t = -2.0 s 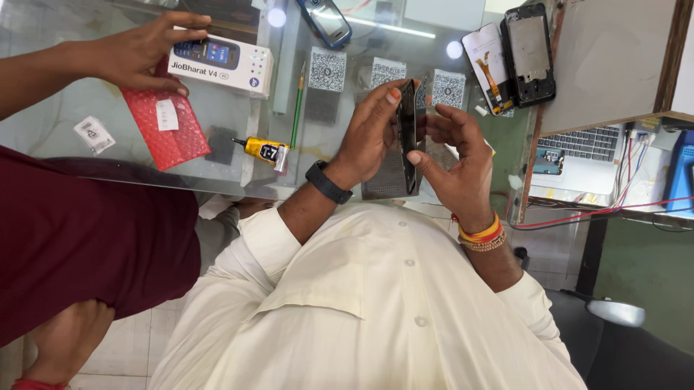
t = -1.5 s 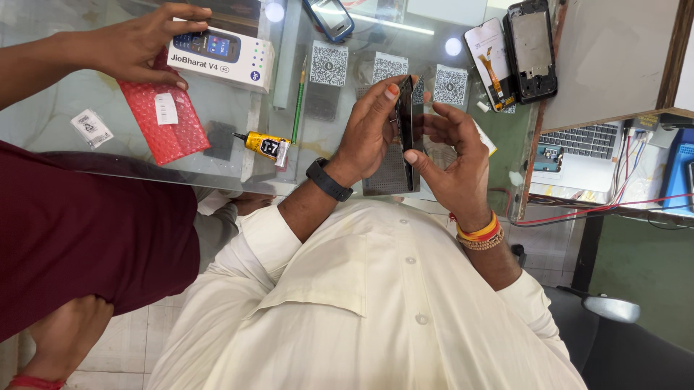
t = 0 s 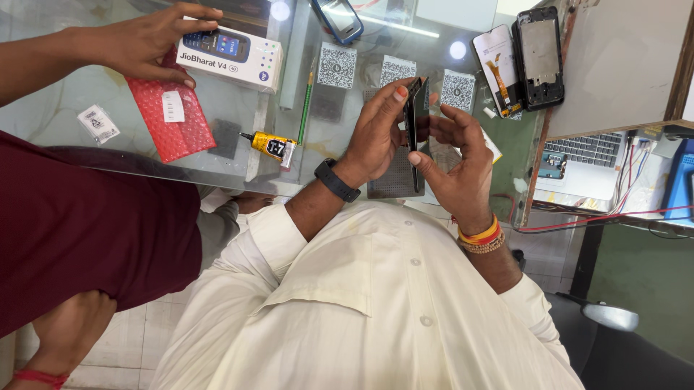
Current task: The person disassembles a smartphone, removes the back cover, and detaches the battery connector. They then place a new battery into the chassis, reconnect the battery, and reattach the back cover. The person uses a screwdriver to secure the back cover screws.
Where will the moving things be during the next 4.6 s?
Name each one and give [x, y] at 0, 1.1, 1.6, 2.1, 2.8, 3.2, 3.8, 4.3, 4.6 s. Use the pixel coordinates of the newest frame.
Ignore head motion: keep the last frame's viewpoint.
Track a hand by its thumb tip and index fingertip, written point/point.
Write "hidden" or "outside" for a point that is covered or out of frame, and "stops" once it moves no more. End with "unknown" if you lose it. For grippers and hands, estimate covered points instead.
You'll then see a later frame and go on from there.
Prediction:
black smartphone with open back: [418, 134] [415, 132] [407, 129] [404, 119] [396, 107] [404, 106] [434, 111] stops
left hand: [395, 91]/[420, 82] [388, 96]/[420, 77] [375, 87]/[419, 85] [358, 69]/[396, 60] [345, 60]/[383, 39] [342, 50]/[398, 41] [442, 96]/[444, 73] [444, 96]/[445, 81] [445, 97]/[447, 82]
right hand: [407, 154]/[445, 106] [401, 159]/[448, 107] [384, 165]/[432, 111] [480, 128]/[487, 104] [414, 145]/[411, 142] [420, 149]/[415, 144] [428, 145]/[419, 131] [421, 146]/[412, 135] [421, 148]/[411, 133]

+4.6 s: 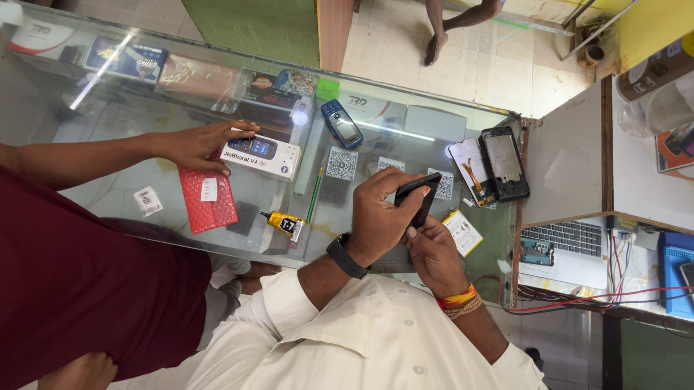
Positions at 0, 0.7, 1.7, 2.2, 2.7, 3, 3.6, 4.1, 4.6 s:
black smartphone with open back: [420, 199] [418, 213] [409, 220] [410, 220] [395, 197] [390, 198] [383, 220] [382, 224] [390, 231]
left hand: [423, 188]/[423, 177] [425, 217]/[424, 199] [411, 215]/[412, 206] [413, 215]/[413, 197] [375, 174]/[371, 165] [366, 175]/[362, 168] [359, 201]/[357, 193] [361, 206]/[358, 197] [367, 224]/[360, 208]
right hand: [411, 229]/[402, 217] [431, 210]/[433, 202] [425, 217]/[426, 204] [428, 216]/[424, 207] [426, 224]/[436, 198] [410, 227]/[415, 219] [411, 237]/[413, 219] [409, 244]/[410, 223] [410, 255]/[414, 226]

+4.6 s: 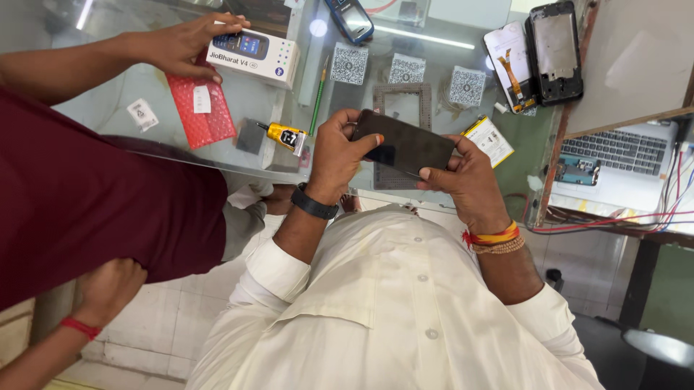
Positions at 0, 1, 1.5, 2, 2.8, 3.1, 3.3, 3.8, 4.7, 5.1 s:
black smartphone with open back: [404, 145] [485, 162] [493, 151] [446, 157] [406, 140] [408, 142] [407, 143] [404, 149] stops
grey rectangular foam pad: [402, 135] [402, 135] [413, 145] [426, 153] [400, 149] stops
left hand: [379, 137]/[372, 119] [384, 184]/[398, 148] [402, 200]/[447, 152] [390, 134]/[383, 108] [365, 158]/[368, 94] [368, 160]/[374, 98] [367, 159]/[377, 103] [366, 162]/[376, 109] [366, 169]/[374, 142] [366, 166]/[375, 138]
right hand: [425, 170]/[432, 139] [538, 161]/[538, 166] [552, 173]/[542, 172] [490, 174]/[482, 173] [444, 156]/[438, 155] [447, 160]/[439, 154] [436, 168]/[439, 161] [435, 178]/[431, 171] [435, 169]/[429, 164] [419, 176]/[429, 143]

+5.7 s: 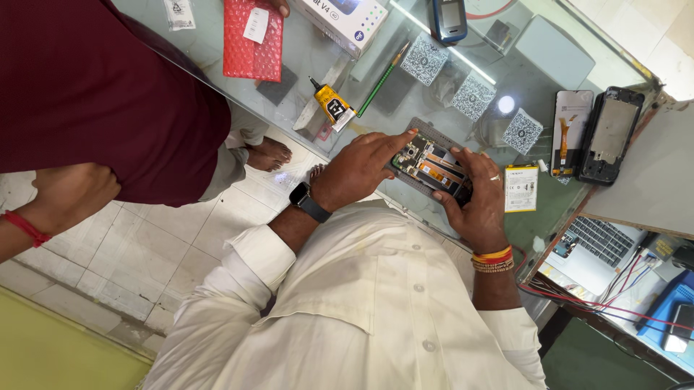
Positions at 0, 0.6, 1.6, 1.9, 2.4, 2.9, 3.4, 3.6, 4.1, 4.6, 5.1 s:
black smartphone with open back: [433, 169] [437, 168] [441, 167] [431, 161] [404, 148] [408, 149] [409, 151] [416, 157] [431, 162] stops
left hand: [394, 179]/[413, 129] [402, 182]/[419, 149] [402, 175]/[412, 153] [399, 175]/[411, 154] [371, 160]/[383, 137] [374, 160]/[389, 139] [378, 159]/[393, 140] [385, 169]/[402, 148] [395, 171]/[411, 151] stops
right hand: [433, 190]/[465, 148] [433, 192]/[465, 153] [473, 203]/[470, 189] [431, 185]/[440, 178] [411, 180]/[416, 172] [412, 176]/[416, 168] [414, 178]/[417, 169] [413, 182]/[419, 179] [425, 175]/[432, 171] [426, 172]/[424, 167] [425, 176]/[420, 165]

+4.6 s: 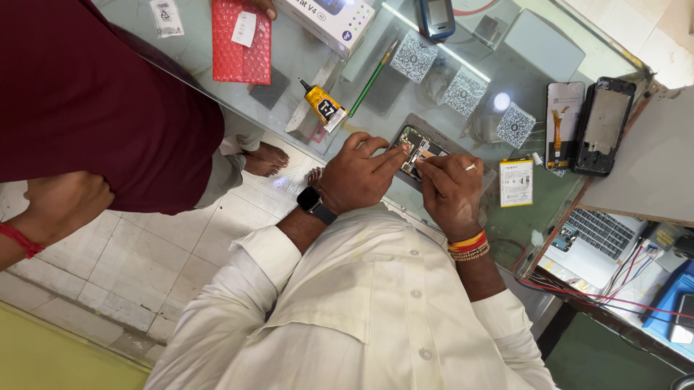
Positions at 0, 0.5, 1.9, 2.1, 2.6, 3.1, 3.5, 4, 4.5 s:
left hand: [393, 168]/[407, 151] [394, 169]/[407, 150] [392, 169]/[406, 151] [391, 168]/[404, 151] [390, 168]/[406, 150] [389, 170]/[405, 152] [398, 179]/[406, 163] [405, 203]/[419, 176] [408, 203]/[422, 179]
right hand: [421, 169]/[419, 164] [420, 172]/[414, 162] [420, 177]/[413, 163] [418, 175]/[413, 164] [423, 174]/[419, 161] [410, 175]/[410, 164] [451, 188]/[451, 180] [448, 193]/[442, 184] [445, 188]/[432, 174]

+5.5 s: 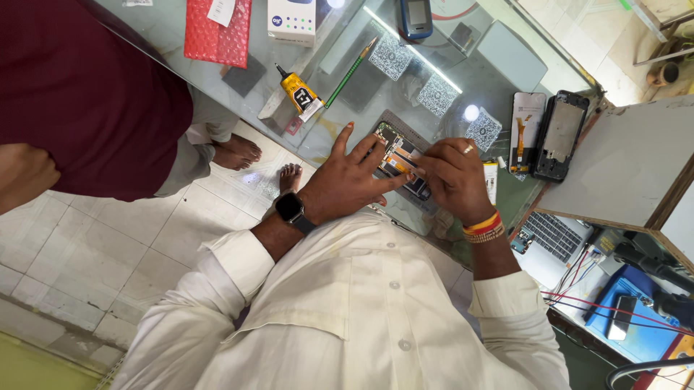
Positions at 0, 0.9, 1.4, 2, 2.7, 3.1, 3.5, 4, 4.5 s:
left hand: [386, 204]/[406, 175] [389, 205]/[409, 174] [380, 197]/[382, 162] [376, 182]/[376, 164] [384, 189]/[383, 181] [406, 194]/[402, 187] [407, 184]/[417, 163] [384, 161]/[400, 142] [368, 154]/[390, 131]
right hand: [422, 169]/[417, 162] [402, 168]/[414, 161] [397, 162]/[389, 157] [392, 161]/[391, 157] [426, 189]/[431, 182] [439, 201]/[435, 199] [430, 183]/[433, 169] [396, 170]/[402, 169] [396, 168]/[392, 159]

